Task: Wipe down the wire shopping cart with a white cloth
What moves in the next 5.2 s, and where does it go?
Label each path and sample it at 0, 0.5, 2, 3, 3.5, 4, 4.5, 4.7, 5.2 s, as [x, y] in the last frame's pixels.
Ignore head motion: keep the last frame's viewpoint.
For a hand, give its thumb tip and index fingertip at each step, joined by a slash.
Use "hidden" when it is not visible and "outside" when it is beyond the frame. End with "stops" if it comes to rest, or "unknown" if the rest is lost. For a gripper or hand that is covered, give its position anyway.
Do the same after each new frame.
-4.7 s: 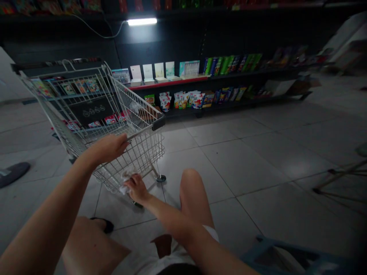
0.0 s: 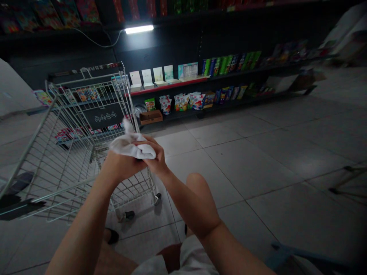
wire shopping cart: [86, 145] [84, 148] [122, 134] [127, 136] [128, 136] [127, 136] [122, 138] [119, 138] [118, 143]
white cloth: [132, 145] [129, 126] [129, 184] [139, 147] [151, 184] [144, 192] [129, 135] [105, 169] [155, 106]
left hand: [147, 158]/[141, 155] [150, 161]/[137, 162] [130, 152]/[123, 162] [128, 155]/[122, 166] [126, 155]/[121, 166] [124, 162]/[112, 167] [117, 180]/[103, 183] [114, 181]/[103, 184] [95, 191]/[87, 198]
right hand: [141, 149]/[138, 146] [122, 125]/[131, 125] [124, 193]/[126, 185] [138, 154]/[133, 153] [150, 185]/[147, 184] [146, 168]/[147, 164] [120, 143]/[126, 140] [99, 172]/[110, 165] [153, 99]/[158, 102]

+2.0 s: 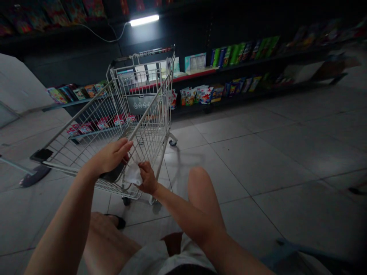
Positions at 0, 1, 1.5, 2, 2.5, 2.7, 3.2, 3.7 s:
wire shopping cart: [126, 126] [131, 128] [132, 128] [131, 129] [126, 130] [123, 131] [123, 135] [121, 136]
white cloth: [134, 174] [143, 140] [154, 176] [148, 182] [133, 128] [111, 158] [158, 100] [142, 104]
left hand: [133, 143]/[127, 153] [132, 146]/[126, 156] [130, 145]/[125, 156] [128, 153]/[118, 157] [122, 168]/[110, 171] [119, 169]/[110, 172] [103, 177]/[96, 183] [96, 152]/[90, 159]
right hand: [129, 182]/[130, 175] [141, 146]/[137, 145] [153, 176]/[151, 175] [149, 160]/[150, 156] [125, 135]/[130, 133] [106, 160]/[115, 155] [156, 92]/[162, 96] [136, 105]/[144, 109]

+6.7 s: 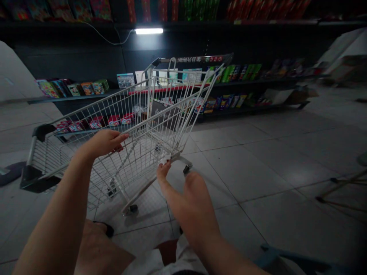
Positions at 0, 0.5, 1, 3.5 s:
wire shopping cart: [132, 134] [136, 131] [127, 140] [130, 135]
white cloth: hidden hidden [162, 127] [179, 132]
left hand: [129, 136]/[121, 147] [131, 134]/[124, 145] [124, 132]/[120, 148] [113, 137]/[107, 142]

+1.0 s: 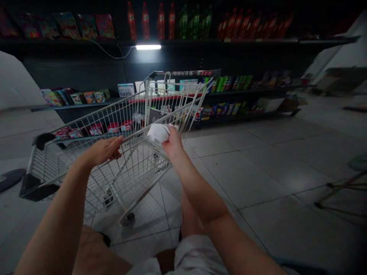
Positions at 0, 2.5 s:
white cloth: [159, 134] [176, 139]
left hand: [124, 138]/[120, 153] [114, 143]/[108, 148]
right hand: [171, 123]/[170, 121] [176, 136]/[176, 134]

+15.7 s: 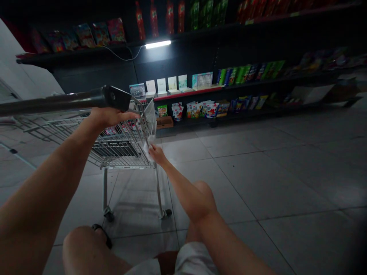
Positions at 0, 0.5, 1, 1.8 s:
wire shopping cart: [118, 137] [118, 140] [119, 142] [126, 139]
white cloth: [149, 150] [154, 169] [154, 152] [156, 163]
right hand: [145, 148]/[143, 149] [152, 164]/[149, 165] [157, 150]/[151, 147] [156, 167]/[152, 158]

